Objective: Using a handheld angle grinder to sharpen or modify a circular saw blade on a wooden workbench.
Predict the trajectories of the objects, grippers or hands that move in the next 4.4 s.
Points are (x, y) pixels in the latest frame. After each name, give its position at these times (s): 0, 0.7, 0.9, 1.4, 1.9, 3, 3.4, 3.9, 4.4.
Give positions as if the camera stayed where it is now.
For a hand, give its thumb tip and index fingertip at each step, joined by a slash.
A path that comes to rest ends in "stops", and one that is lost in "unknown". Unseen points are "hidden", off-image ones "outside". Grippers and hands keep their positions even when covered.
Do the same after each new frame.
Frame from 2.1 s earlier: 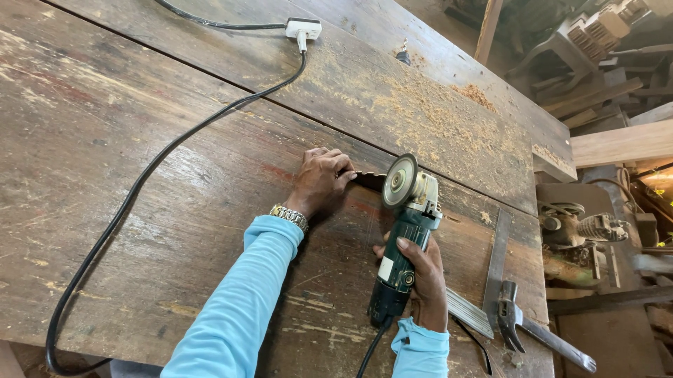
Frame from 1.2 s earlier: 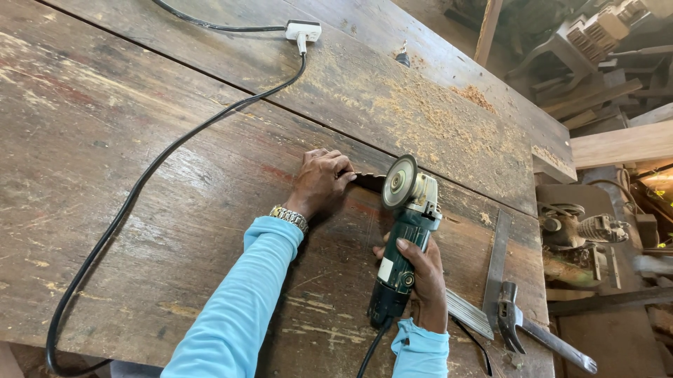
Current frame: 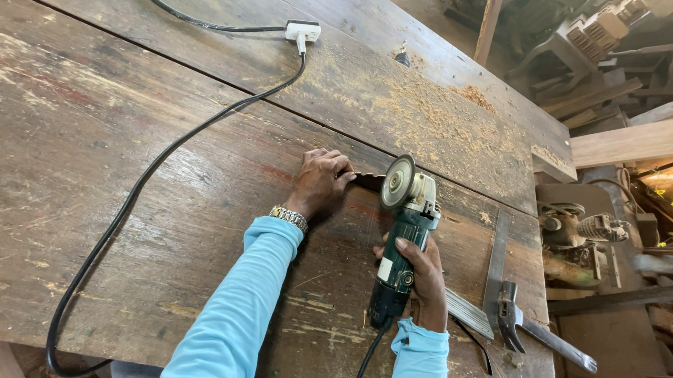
green angle grinder: (405, 238) (403, 238) (405, 239) (440, 248) (428, 252) (419, 240) stops
right hand: (399, 241)/(395, 230) (397, 241)/(393, 229) (399, 244)/(392, 234) (442, 258)/(433, 223) (431, 258)/(415, 232) (416, 242)/(408, 228) stops

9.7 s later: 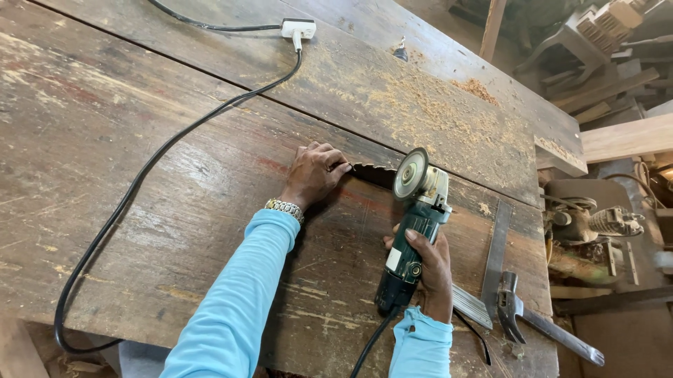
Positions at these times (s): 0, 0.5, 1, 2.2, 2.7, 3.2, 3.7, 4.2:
green angle grinder: (414, 230) (415, 231) (428, 226) (419, 222) (405, 230) (402, 225) stops
left hand: (349, 166)/(343, 165) (340, 143)/(342, 150) (351, 132)/(347, 148) (354, 140)/(353, 153) (331, 157)/(328, 156) (337, 168)/(332, 166) stops
right hand: (409, 233)/(402, 226) (410, 234)/(408, 219) (433, 233)/(421, 207) (424, 232)/(407, 203) (401, 233)/(394, 219) (398, 227)/(393, 221) (395, 223)/(391, 216) (396, 224)/(398, 212)

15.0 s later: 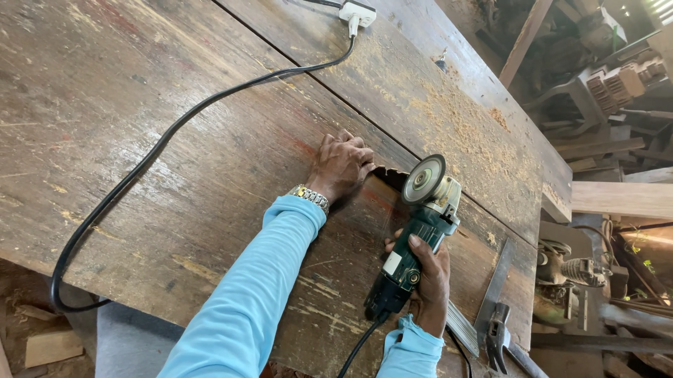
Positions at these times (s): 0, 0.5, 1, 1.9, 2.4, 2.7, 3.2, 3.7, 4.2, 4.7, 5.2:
green angle grinder: (419, 236) (419, 236) (419, 236) (438, 249) (497, 287) (514, 296) (498, 287) (478, 278) (453, 261) (447, 257) (450, 257)
circular saw blade: (388, 176) (388, 176) (388, 176) (397, 179) (415, 198) (429, 199) (427, 200) (422, 192) (408, 185) stops
left hand: (373, 165)/(368, 165) (374, 165)/(369, 165) (373, 165)/(368, 165) (376, 165)/(370, 165) (371, 179)/(368, 181) (398, 178)/(393, 178) (440, 184)/(402, 188) (416, 159)/(406, 159) (384, 172)/(377, 169) stops
right hand: (413, 240)/(409, 227) (413, 240)/(410, 226) (414, 240)/(409, 227) (437, 259)/(429, 232) (503, 300)/(484, 256) (521, 311)/(500, 261) (509, 299)/(486, 257) (482, 285)/(466, 256) (452, 263)/(436, 249) (444, 260)/(434, 245) (444, 258)/(431, 247)

